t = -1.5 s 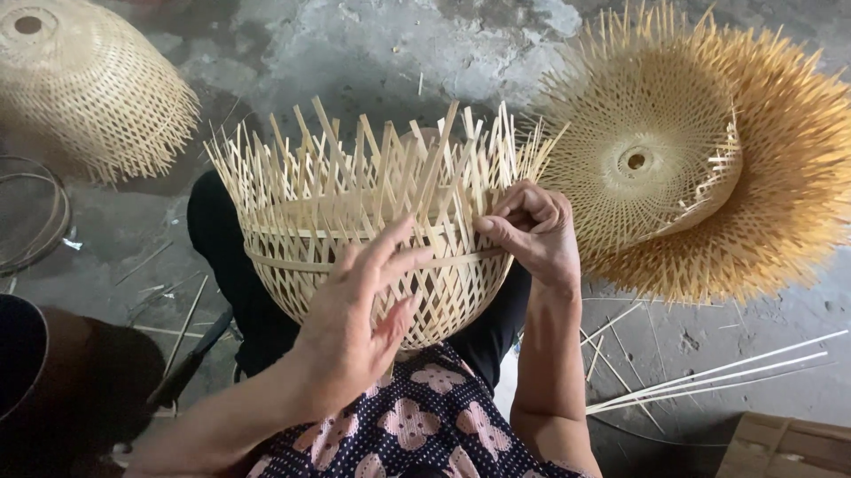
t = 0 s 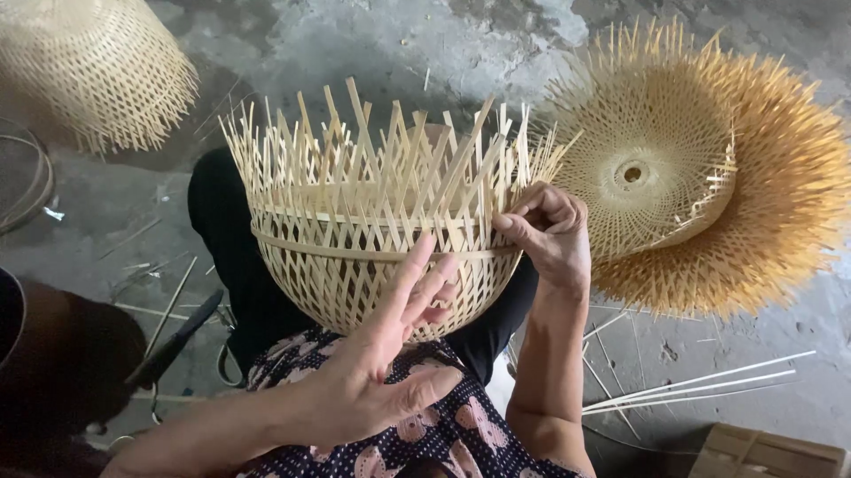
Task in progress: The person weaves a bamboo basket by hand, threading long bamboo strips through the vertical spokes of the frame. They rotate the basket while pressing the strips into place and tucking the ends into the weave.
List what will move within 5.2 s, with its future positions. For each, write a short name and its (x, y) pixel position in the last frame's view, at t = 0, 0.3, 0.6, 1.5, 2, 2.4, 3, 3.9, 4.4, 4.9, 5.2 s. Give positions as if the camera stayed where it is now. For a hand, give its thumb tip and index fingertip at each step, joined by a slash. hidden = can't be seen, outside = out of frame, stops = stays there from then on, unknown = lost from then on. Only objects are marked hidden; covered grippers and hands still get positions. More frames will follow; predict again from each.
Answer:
unfinished woven bamboo basket: (386, 228) (387, 226) (387, 226) (388, 233) (393, 225) (385, 226) (382, 246) (392, 243) stops
long thin bamboo weaving strip: (472, 222) (474, 221) (475, 219) (475, 222) (478, 217) (479, 217) (517, 239) (506, 257) (486, 274) (478, 228) (472, 225)
left hand: (447, 371)/(418, 235) (445, 367)/(424, 230) (447, 358)/(425, 226) (435, 358)/(409, 234) (416, 319)/(401, 229) (278, 220)/(248, 187) (230, 219)/(266, 187) (435, 260)/(430, 233) (443, 265)/(432, 248) (437, 239)/(424, 232) (426, 240)/(415, 227)
right hand: (499, 219)/(518, 222) (498, 219)/(519, 222) (500, 217)/(520, 219) (502, 219)/(520, 222) (502, 215)/(519, 219) (514, 215)/(533, 212) (555, 225)/(546, 195) (469, 229)/(478, 205) (438, 228)/(449, 210) (504, 235)/(523, 214) (496, 222)/(512, 223)

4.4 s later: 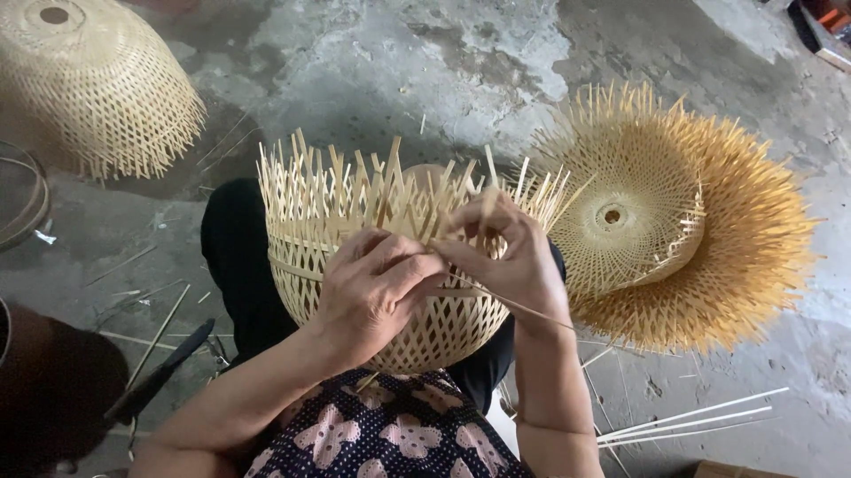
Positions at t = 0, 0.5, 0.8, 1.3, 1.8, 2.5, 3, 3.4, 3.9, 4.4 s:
long thin bamboo weaving strip: (485, 291) (477, 250) (470, 248) stops
left hand: (445, 283)/(437, 267) (439, 260)/(429, 253) (429, 261)/(421, 248) (429, 389)/(430, 291) (432, 394)/(429, 285) (434, 401)/(433, 283) (415, 397)/(409, 287) (406, 403)/(403, 283) (397, 403)/(402, 281) (390, 251)/(372, 214)
right hand: (443, 248)/(453, 233) (500, 257)/(516, 239) (492, 246)/(505, 247) stops

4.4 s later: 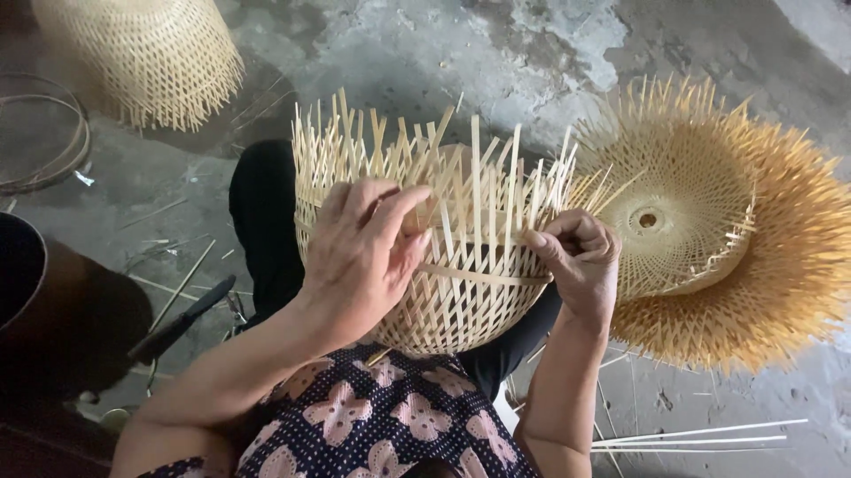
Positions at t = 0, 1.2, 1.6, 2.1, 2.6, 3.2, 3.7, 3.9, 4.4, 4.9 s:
left hand: (428, 234)/(416, 192) (442, 216)/(443, 146) (445, 216)/(433, 171) (457, 222)/(459, 200) (464, 230)/(455, 215) (491, 215)/(475, 170) (472, 230)/(466, 212) (486, 233)/(486, 182) (488, 249)/(487, 211) (512, 239)/(503, 135)

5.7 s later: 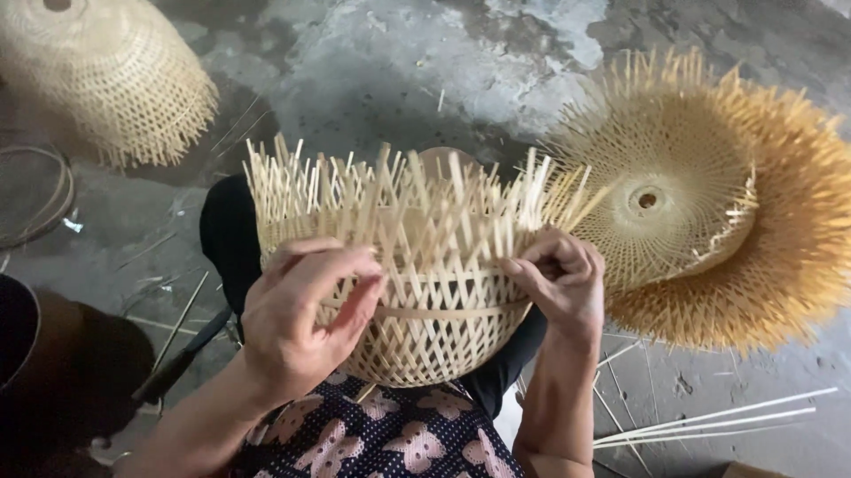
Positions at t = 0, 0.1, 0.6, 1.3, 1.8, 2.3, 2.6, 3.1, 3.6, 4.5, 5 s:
unfinished woven bamboo basket: (402, 271) (395, 272) (383, 263) (391, 273) (396, 265) (394, 285) (387, 284) (396, 277) (400, 278) stops
long thin bamboo weaving strip: (465, 272) (465, 279) (450, 262) (483, 274) (480, 266) (489, 331) (489, 335) (471, 272) stops
left hand: (389, 277)/(357, 254) (397, 291)/(375, 267) (402, 284)/(386, 275) (257, 254)/(267, 212) (313, 277)/(304, 263) (445, 295)/(435, 287) (447, 296)/(430, 285) (440, 279)/(429, 272) (426, 256)/(410, 194) (443, 251)/(435, 221) (449, 269)/(435, 259)
right hand: (509, 266)/(529, 272) (508, 278)/(532, 273) (503, 259)/(529, 262) (556, 261)/(556, 229) (555, 262)/(554, 254) (451, 275)/(459, 230) (488, 290)/(490, 279) (506, 261)/(513, 261) (499, 259)/(515, 262) (493, 264)/(512, 267) (492, 264)/(511, 269)

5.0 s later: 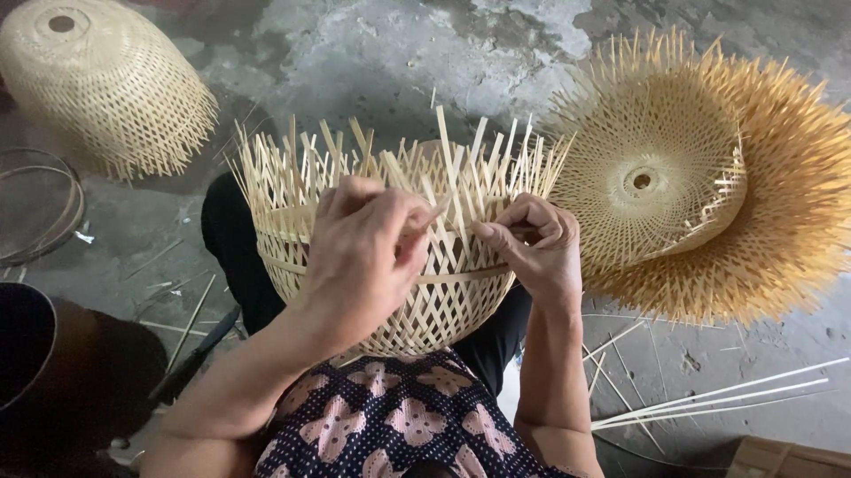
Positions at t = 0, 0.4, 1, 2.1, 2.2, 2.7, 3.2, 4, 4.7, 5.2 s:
long thin bamboo weaving strip: (457, 232) (468, 227) (470, 230) (458, 241) (454, 242) (435, 238) (427, 235) (431, 226) (427, 238) (426, 246)
left hand: (435, 234)/(419, 224) (456, 223)/(442, 202) (462, 215)/(455, 173) (362, 246)/(354, 227) (302, 237)/(272, 208) (240, 221)/(273, 179) (250, 217)/(277, 180) (257, 227)/(275, 189) (254, 219)/(278, 198) (433, 261)/(431, 238)
right hand: (479, 230)/(499, 235) (479, 227)/(497, 232) (479, 229)/(499, 233) (583, 218)/(581, 209) (572, 226)/(563, 201) (562, 241)/(567, 196) (442, 298)/(453, 300) (516, 282)/(518, 285) (565, 244)/(579, 202) (475, 238)/(475, 208)

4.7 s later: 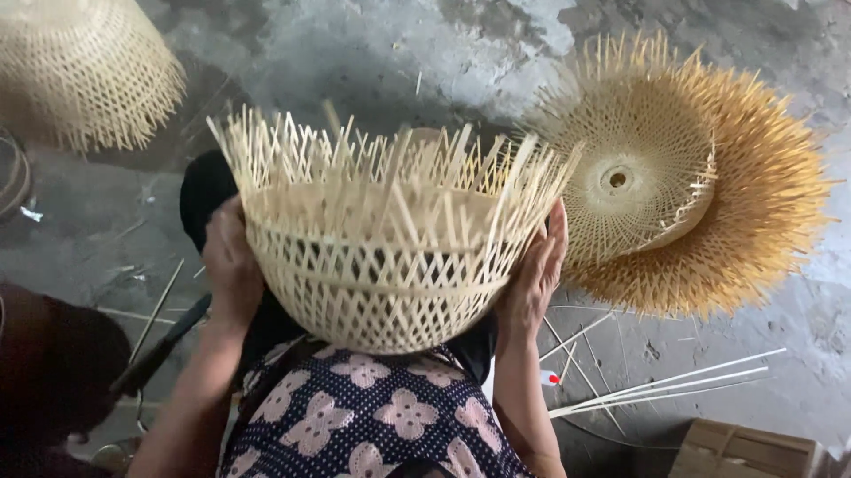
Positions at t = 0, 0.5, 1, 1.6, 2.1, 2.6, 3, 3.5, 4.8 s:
unfinished woven bamboo basket: (386, 242) (375, 261) (375, 266) (370, 266) (366, 264) (374, 258) (373, 254) (380, 252) (375, 261)
long thin bamboo weaving strip: (419, 248) (435, 266) (406, 271) (391, 268) (416, 266) (446, 257) (440, 253) (433, 249) (416, 257)
left hand: (227, 221)/(252, 198) (421, 269)/(421, 247) (425, 287)/(412, 274) (421, 282)/(413, 270) (411, 254)/(407, 250) (411, 259)/(404, 251) (411, 259)/(402, 250) (410, 259)/(406, 246) (399, 250)/(382, 247)
right hand: (546, 253)/(558, 212) (464, 248)/(465, 218) (421, 248)/(441, 211) (411, 242)/(418, 208) (441, 271)/(454, 256) (494, 241)/(472, 236) (514, 246)/(483, 226) (467, 242)/(468, 248) (460, 239)/(467, 242)

